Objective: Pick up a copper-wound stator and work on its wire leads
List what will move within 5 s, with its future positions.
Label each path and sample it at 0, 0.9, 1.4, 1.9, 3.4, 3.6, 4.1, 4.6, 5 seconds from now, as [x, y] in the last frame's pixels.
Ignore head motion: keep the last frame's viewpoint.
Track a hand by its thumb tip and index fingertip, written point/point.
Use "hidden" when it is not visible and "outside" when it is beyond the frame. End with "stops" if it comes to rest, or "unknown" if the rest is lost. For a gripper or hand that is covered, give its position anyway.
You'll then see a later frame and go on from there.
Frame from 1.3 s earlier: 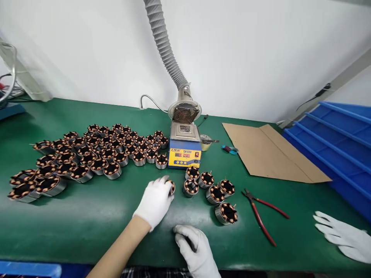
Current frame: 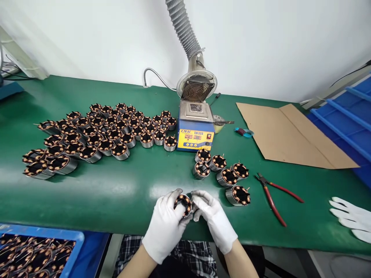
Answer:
copper-wound stator: [183, 206] [188, 212] [186, 209] [185, 207] [192, 207] [193, 209] [191, 211] [182, 208] [178, 207]
left hand: [185, 211]/[184, 202] [196, 221]/[195, 215] [176, 183]/[178, 191] [185, 190]/[184, 188] [184, 225]/[192, 197] [188, 228]/[192, 196] [173, 180]/[173, 174] [168, 183]/[168, 173] [162, 177]/[164, 175]
right hand: [194, 193]/[193, 195] [200, 210]/[185, 203] [193, 200]/[178, 201] [192, 199]/[180, 198] [197, 195]/[184, 198] [198, 198]/[188, 199] [196, 198]/[178, 203] [170, 215]/[181, 195] [166, 209]/[175, 202]

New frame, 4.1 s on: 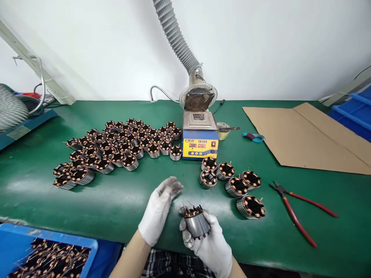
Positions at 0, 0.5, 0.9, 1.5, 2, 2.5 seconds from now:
copper-wound stator: [196, 222] [188, 219] [184, 218] stops
left hand: [176, 190]/[178, 183] [172, 192]/[174, 183] [168, 187]/[169, 185] [177, 191]/[173, 189] [175, 191]/[176, 189] [179, 197]/[176, 196]
right hand: [202, 208]/[184, 213] [177, 226]/[188, 205] [174, 220]/[182, 213] [176, 217]/[183, 212] stops

